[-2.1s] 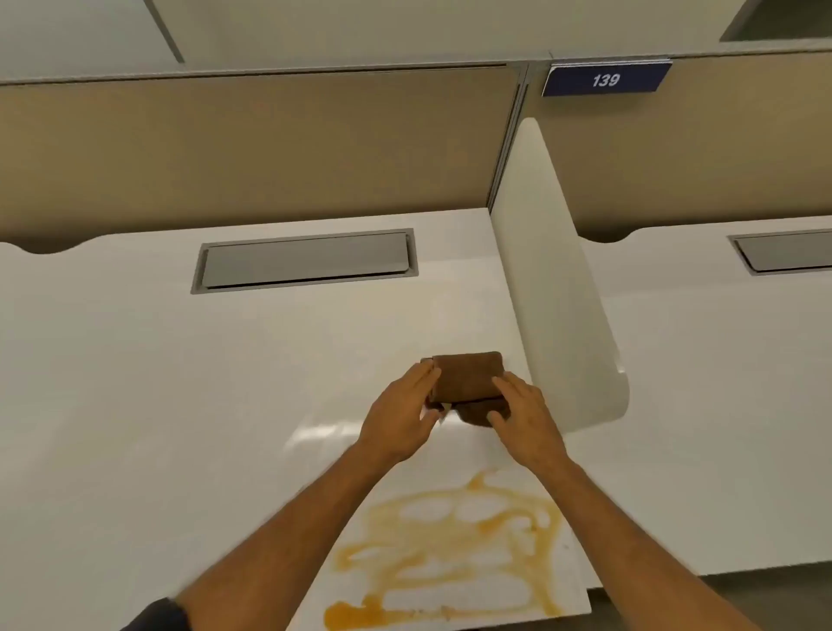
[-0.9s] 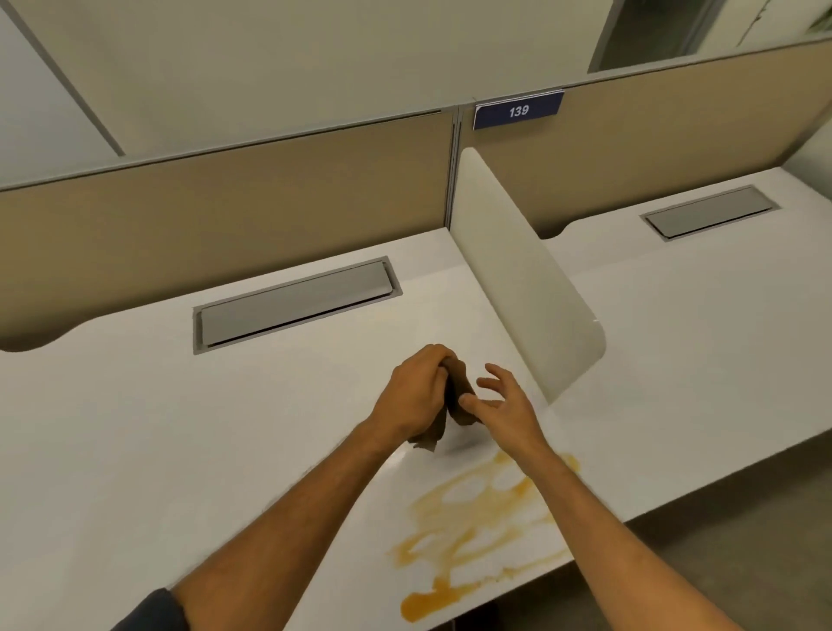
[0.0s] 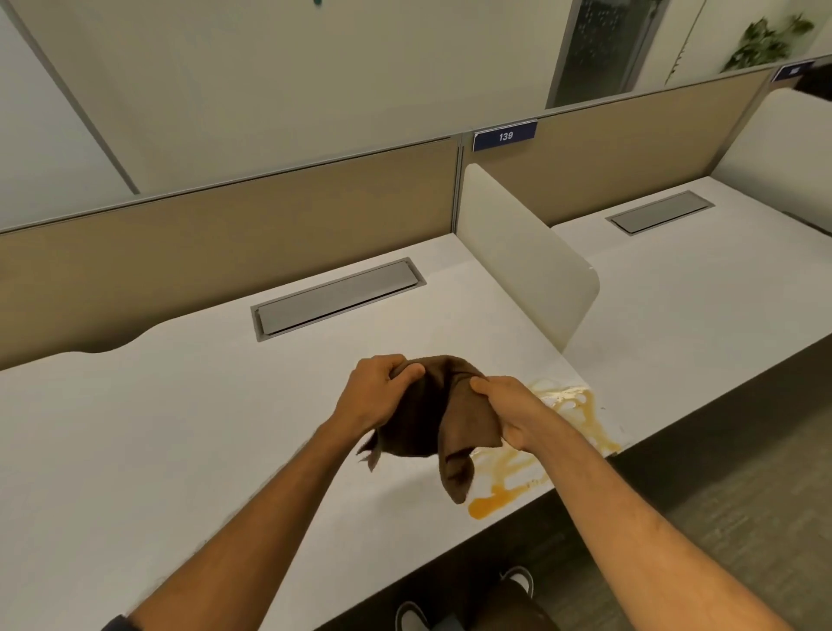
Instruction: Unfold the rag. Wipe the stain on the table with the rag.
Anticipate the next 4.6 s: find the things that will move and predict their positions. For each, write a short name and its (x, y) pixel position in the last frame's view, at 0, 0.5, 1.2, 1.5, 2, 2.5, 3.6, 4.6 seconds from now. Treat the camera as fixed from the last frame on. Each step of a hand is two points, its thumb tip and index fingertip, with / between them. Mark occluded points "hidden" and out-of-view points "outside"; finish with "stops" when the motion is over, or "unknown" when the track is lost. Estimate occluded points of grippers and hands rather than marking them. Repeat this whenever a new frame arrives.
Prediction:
brown rag: (438, 414) (444, 408) (415, 421) (439, 411) (438, 427) (476, 454) (505, 485) (510, 464)
left hand: (423, 366)/(415, 391) (464, 425)/(441, 393) (385, 383)/(387, 352) (418, 403)/(396, 372) (423, 411)/(394, 345) (455, 449)/(440, 390) (471, 461)/(477, 451) (429, 494)/(419, 455)
right hand: (472, 383)/(462, 391) (462, 405)/(446, 405) (439, 393)/(433, 378) (453, 364)/(444, 358) (455, 453)/(456, 383) (469, 431)/(469, 390) (501, 487)/(515, 431) (494, 471)/(521, 437)

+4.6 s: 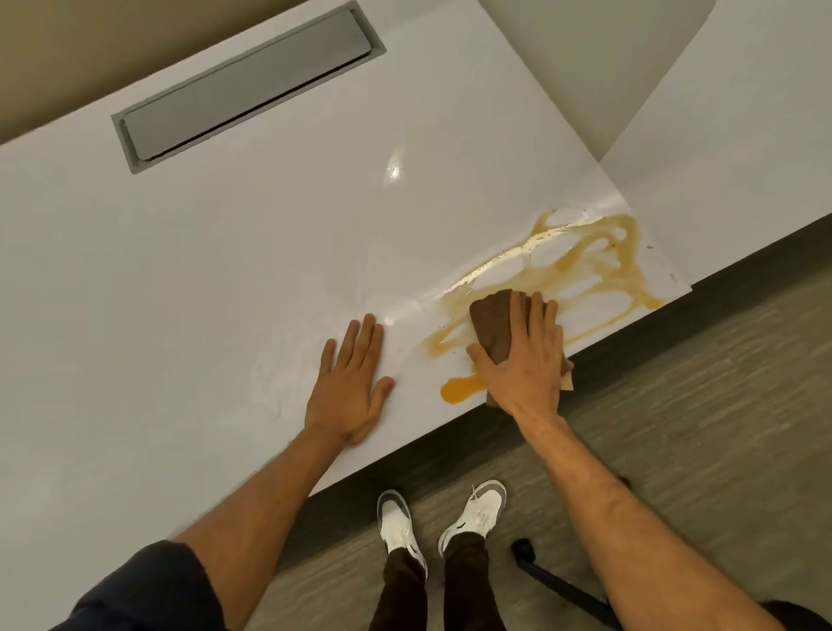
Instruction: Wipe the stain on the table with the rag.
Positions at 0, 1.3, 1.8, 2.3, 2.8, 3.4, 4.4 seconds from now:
brown rag: (501, 333) (534, 355) (464, 381) (496, 352) (437, 320) (456, 429) (354, 288)
left hand: (388, 374)/(373, 326) (389, 375)/(373, 326) (390, 376)/(374, 326) (390, 375)/(373, 326) (389, 374)/(374, 326) (379, 374)/(371, 327) (372, 367)/(325, 320)
right hand: (477, 344)/(519, 296) (533, 345)/(536, 319) (456, 386)/(477, 354) (500, 344)/(512, 323) (425, 327)/(430, 278) (458, 427)/(439, 379) (344, 313)/(333, 265)

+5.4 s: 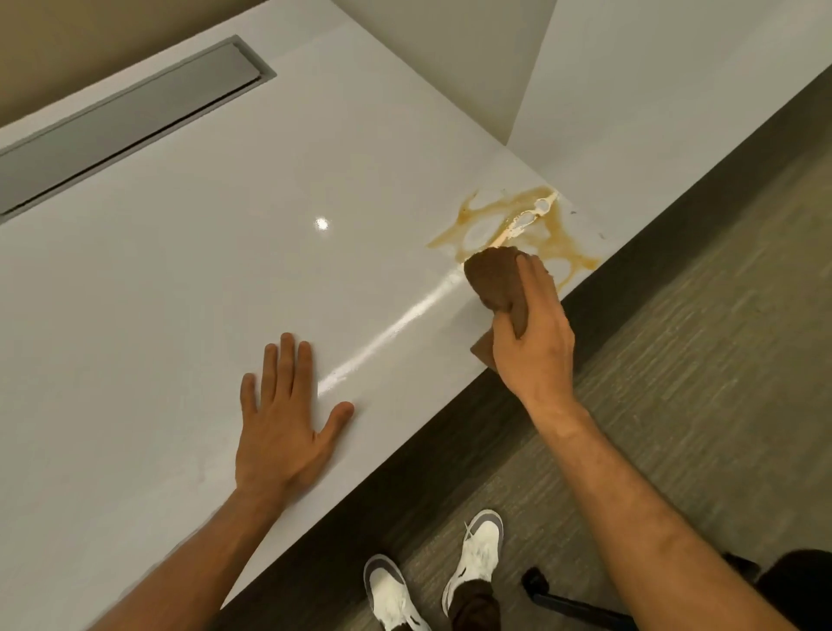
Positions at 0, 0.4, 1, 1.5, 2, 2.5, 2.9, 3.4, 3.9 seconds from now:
brown rag: (501, 293) (454, 307) (361, 402) (466, 260) (386, 241) (387, 399) (454, 242) (392, 189) (347, 331)
left hand: (345, 402)/(301, 344) (346, 401)/(301, 342) (316, 401)/(301, 346) (330, 397)/(300, 344) (324, 396)/(301, 344) (318, 399)/(302, 343) (321, 397)/(301, 344) (322, 398)/(299, 344) (312, 397)/(296, 345)
right hand: (497, 310)/(522, 265) (435, 324)/(461, 270) (362, 406)/(351, 361) (458, 267)/(483, 233) (382, 249)/(375, 214) (396, 393)/(365, 385) (475, 232)/(453, 212) (374, 204)/(394, 164) (356, 351)/(321, 317)

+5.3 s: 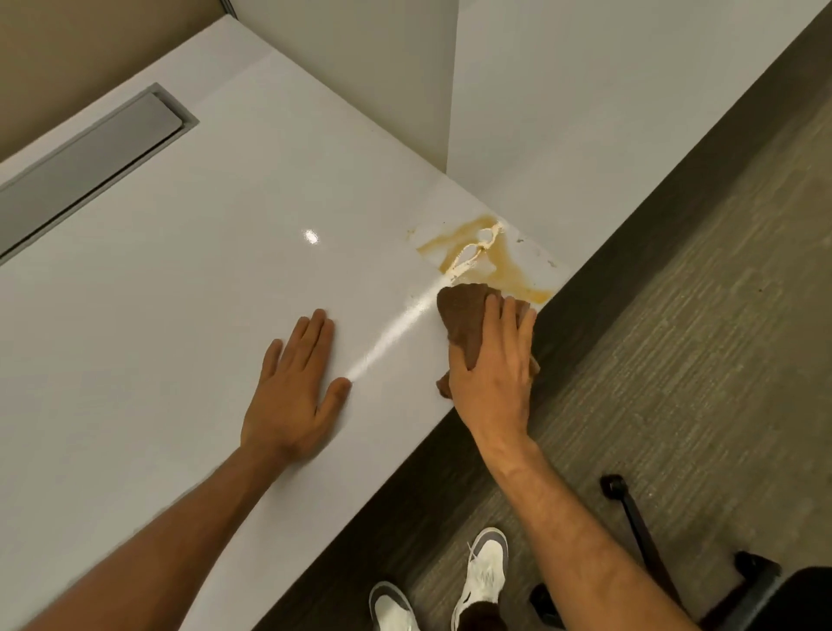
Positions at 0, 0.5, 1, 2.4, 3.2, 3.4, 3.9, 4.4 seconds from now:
brown rag: (471, 329) (413, 295) (394, 221) (457, 303) (498, 313) (458, 353) (472, 275) (404, 280)
right hand: (452, 346)/(496, 302) (401, 309)/(421, 261) (391, 234)/(413, 193) (456, 326)/(454, 274) (492, 337)/(501, 288) (456, 379)/(454, 330) (466, 286)/(485, 244) (401, 288)/(400, 250)

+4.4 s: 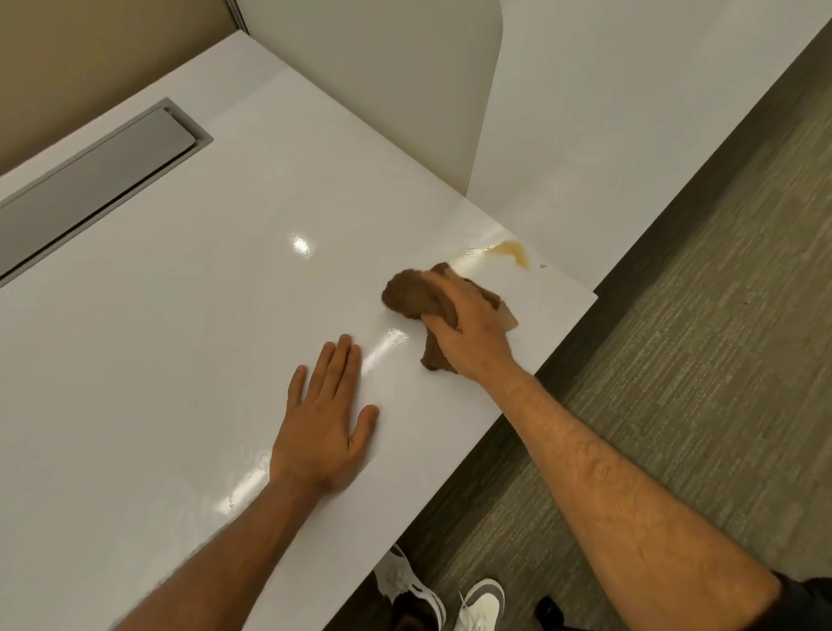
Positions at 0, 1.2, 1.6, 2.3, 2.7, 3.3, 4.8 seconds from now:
brown rag: (432, 306) (492, 231) (401, 275) (417, 480) (444, 270) (337, 265) (358, 374)
left hand: (371, 402)/(351, 346) (358, 405)/(348, 348) (360, 403)/(347, 346) (338, 405)/(341, 350) (348, 402)/(340, 347) (350, 400)/(341, 346) (238, 436)/(244, 390)
right hand: (430, 314)/(427, 275) (491, 238)/(496, 209) (400, 311)/(388, 256) (437, 483)/(400, 450) (425, 265)/(456, 234) (348, 295)/(316, 257) (345, 400)/(346, 341)

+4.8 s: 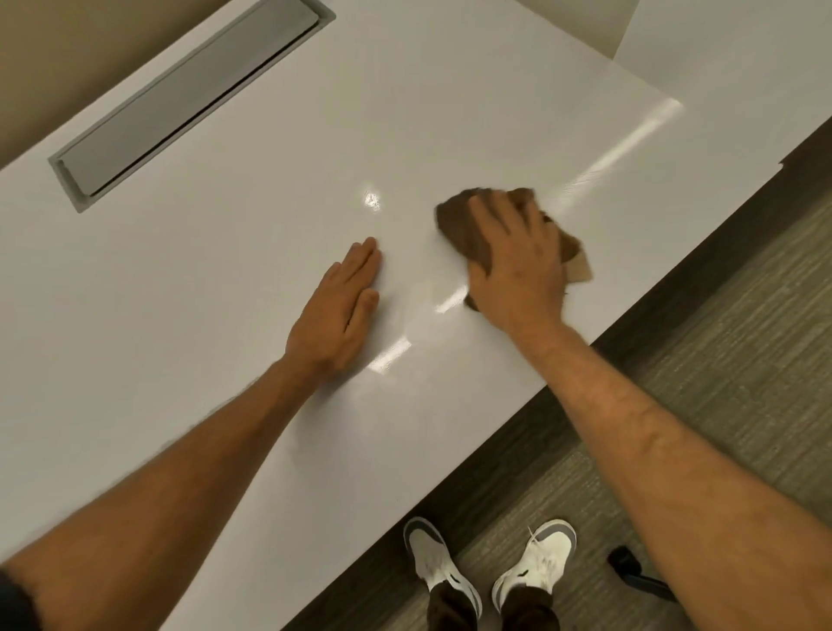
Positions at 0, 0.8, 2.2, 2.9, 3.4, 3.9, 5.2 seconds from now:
brown rag: (491, 237) (619, 449) (677, 368) (636, 322) (698, 320) (660, 296) (743, 214)
left hand: (371, 288)/(372, 251) (528, 295)/(537, 255) (611, 272)/(629, 225) (616, 270)/(628, 225) (615, 270)/(629, 224) (612, 271)/(627, 224) (722, 150)/(697, 109)
right hand: (477, 263)/(481, 202) (611, 464)/(628, 412) (666, 371)/(702, 357) (627, 323)/(675, 302) (705, 321)/(722, 311) (657, 288)/(685, 278) (733, 210)/(772, 208)

